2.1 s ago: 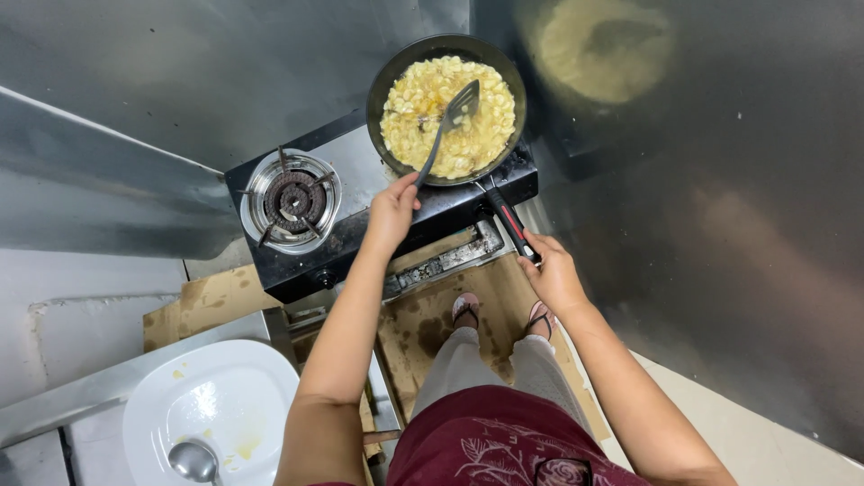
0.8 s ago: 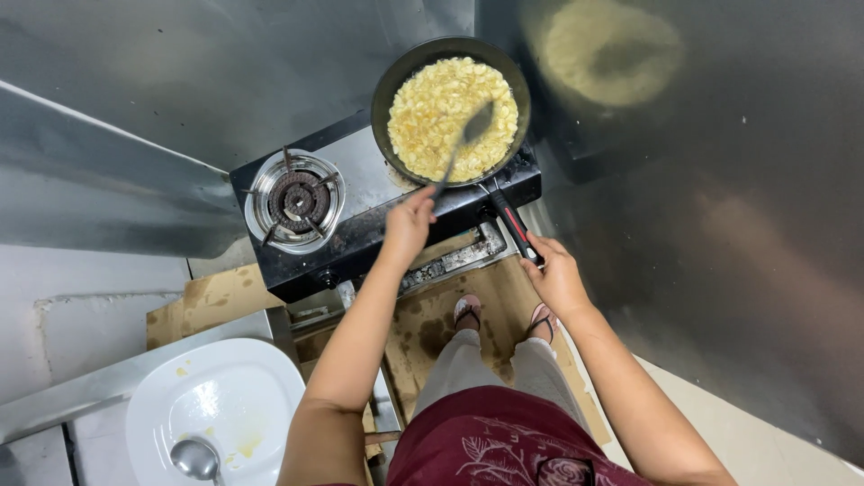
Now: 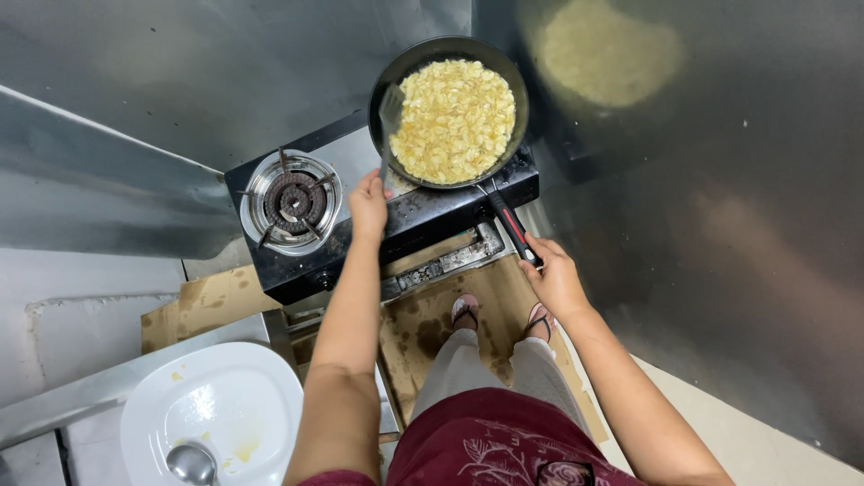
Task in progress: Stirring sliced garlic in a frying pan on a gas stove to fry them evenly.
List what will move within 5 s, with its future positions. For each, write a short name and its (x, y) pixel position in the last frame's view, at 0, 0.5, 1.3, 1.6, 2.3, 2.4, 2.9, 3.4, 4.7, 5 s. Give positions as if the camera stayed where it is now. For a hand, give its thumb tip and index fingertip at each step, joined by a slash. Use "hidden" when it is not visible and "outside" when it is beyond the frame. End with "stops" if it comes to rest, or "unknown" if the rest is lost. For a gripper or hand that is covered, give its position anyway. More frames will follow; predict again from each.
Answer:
dark grey slotted spatula: (386, 138) (443, 135) (423, 155) (410, 141) (427, 156) (433, 150) (447, 154) (430, 161) (403, 186) (419, 167)
left hand: (377, 182)/(379, 171) (416, 189)/(420, 178) (406, 202)/(410, 192) (391, 192)/(395, 181) (401, 195)/(405, 188) (408, 197)/(411, 188) (424, 208)/(428, 195) (406, 202)/(411, 195) (369, 219)/(374, 218) (389, 212)/(396, 199)

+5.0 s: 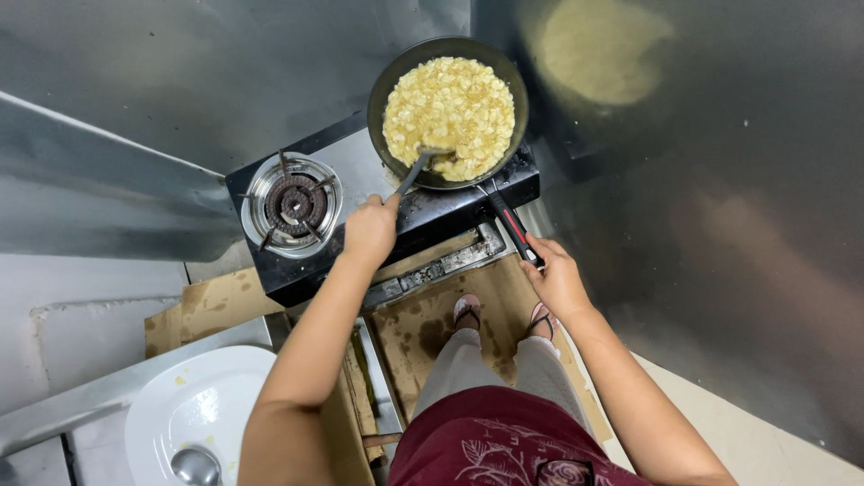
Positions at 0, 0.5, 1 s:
dark grey slotted spatula: (416, 169) (427, 87) (435, 132)
left hand: (387, 214)/(393, 200) (410, 129)/(415, 123) (420, 183)/(421, 172)

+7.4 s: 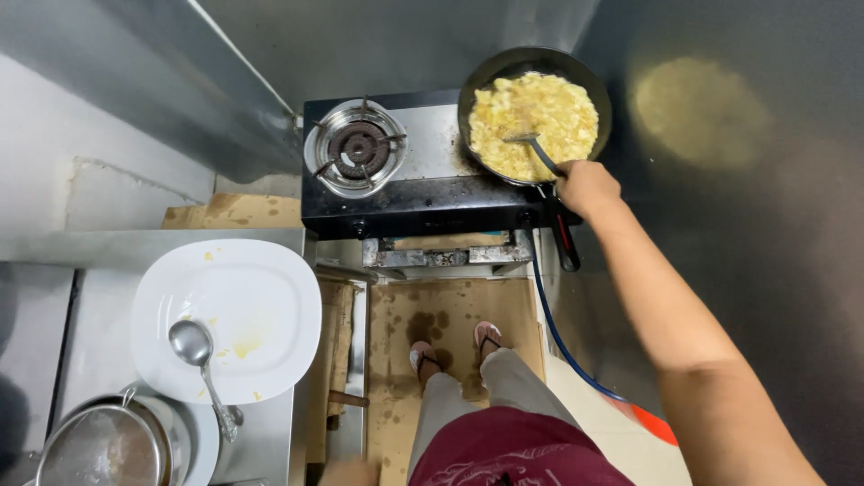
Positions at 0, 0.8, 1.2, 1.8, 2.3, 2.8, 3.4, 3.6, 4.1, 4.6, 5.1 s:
dark grey slotted spatula: (543, 155) (552, 153) (533, 147) (538, 88) (510, 130) (474, 149) (514, 122) (529, 99) (529, 124) (491, 139) (521, 153)
right hand: (559, 180)/(555, 170) (576, 235)/(601, 212) (569, 241)/(588, 215) (565, 244)/(577, 221) stops

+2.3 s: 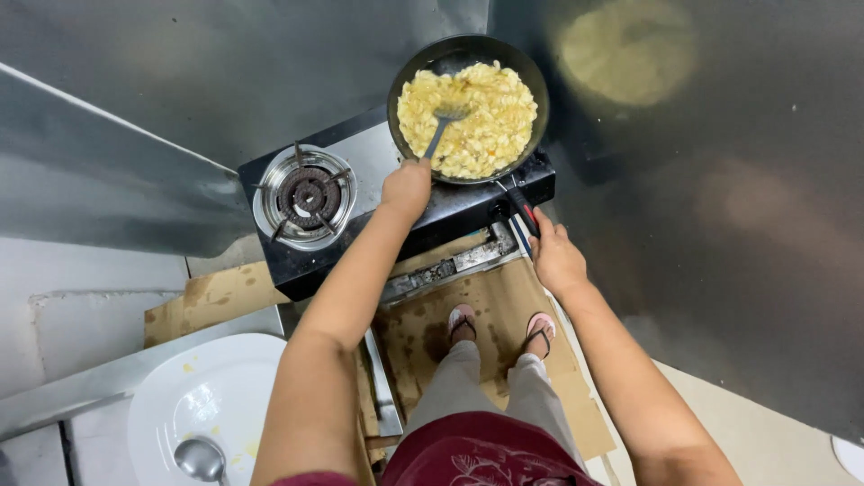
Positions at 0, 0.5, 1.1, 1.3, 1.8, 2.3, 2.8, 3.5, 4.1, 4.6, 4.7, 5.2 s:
dark grey slotted spatula: (437, 135) (404, 173) (438, 126) (445, 98) (455, 123) (418, 156) (455, 157) (461, 114) (413, 159) (406, 129) (392, 121) (442, 148)
left hand: (421, 174)/(420, 172) (374, 198)/(383, 199) (417, 166)/(420, 155) (425, 145)/(428, 132) (437, 168)/(440, 162) (392, 192)/(399, 191) (431, 200)/(432, 185) (447, 158)/(449, 147) (386, 198)/(397, 191) (392, 168)/(395, 159) (382, 159)/(385, 152) (409, 184)/(416, 180)

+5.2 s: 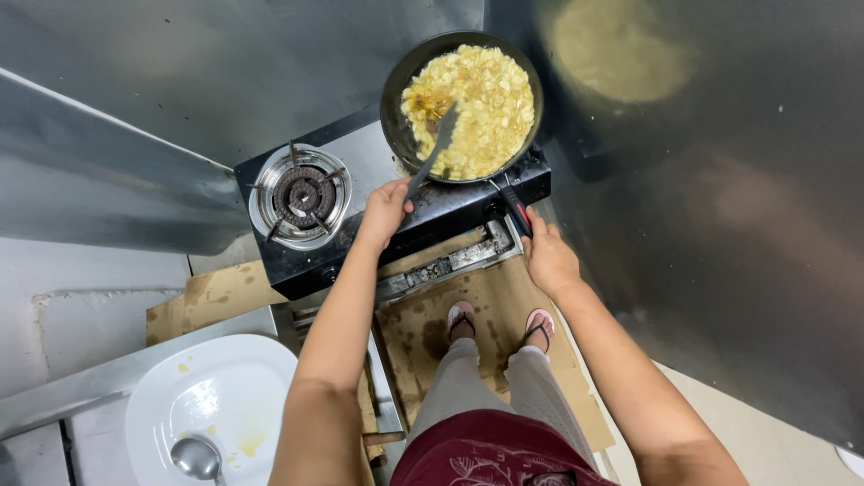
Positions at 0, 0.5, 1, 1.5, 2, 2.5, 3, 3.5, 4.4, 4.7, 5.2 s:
dark grey slotted spatula: (437, 150) (453, 160) (469, 149) (389, 119) (455, 134) (335, 215) (321, 255) (393, 180) (434, 153) (405, 160) (436, 160)
left hand: (404, 187)/(412, 182) (420, 203)/(424, 192) (450, 194)/(452, 181) (381, 159)/(382, 153) (417, 190)/(422, 181) (324, 276)/(324, 266) (302, 300)/(303, 288) (375, 221)/(377, 212) (413, 198)/(417, 189) (374, 198)/(386, 193) (409, 203)/(417, 187)
right hand: (524, 237)/(530, 210) (524, 238)/(529, 210) (524, 240)/(530, 212) (524, 240)/(530, 212) (523, 241)/(528, 214) (439, 273)/(433, 247) (434, 278)/(427, 252) (488, 249)/(487, 222) (514, 240)/(520, 212) stops

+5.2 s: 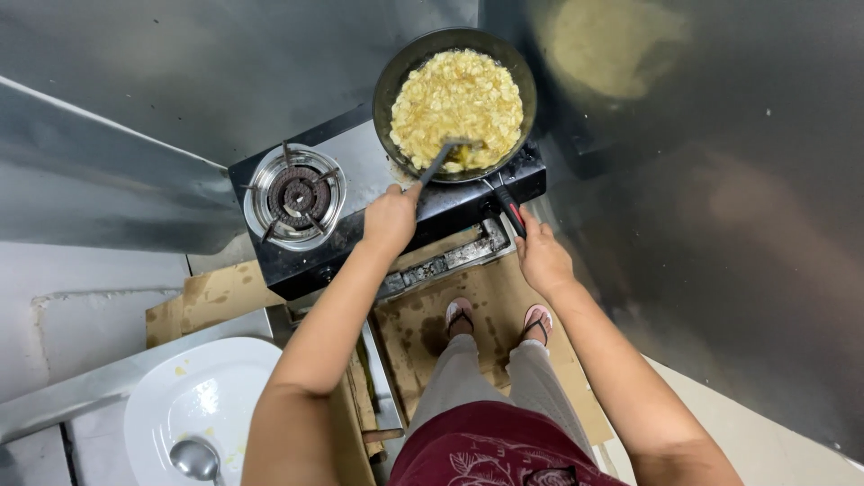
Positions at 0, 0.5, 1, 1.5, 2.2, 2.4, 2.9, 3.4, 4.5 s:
dark grey slotted spatula: (437, 161) (463, 129) (416, 158) (402, 160) (412, 124) (434, 141) (434, 172) (390, 110) (442, 152)
left hand: (410, 204)/(418, 187) (438, 168)/(446, 155) (390, 200)/(401, 190) (373, 194)/(386, 184) (398, 161)/(402, 152) (408, 182)/(413, 172) (405, 212)/(413, 199) (378, 150)/(381, 139) (420, 202)/(424, 189)

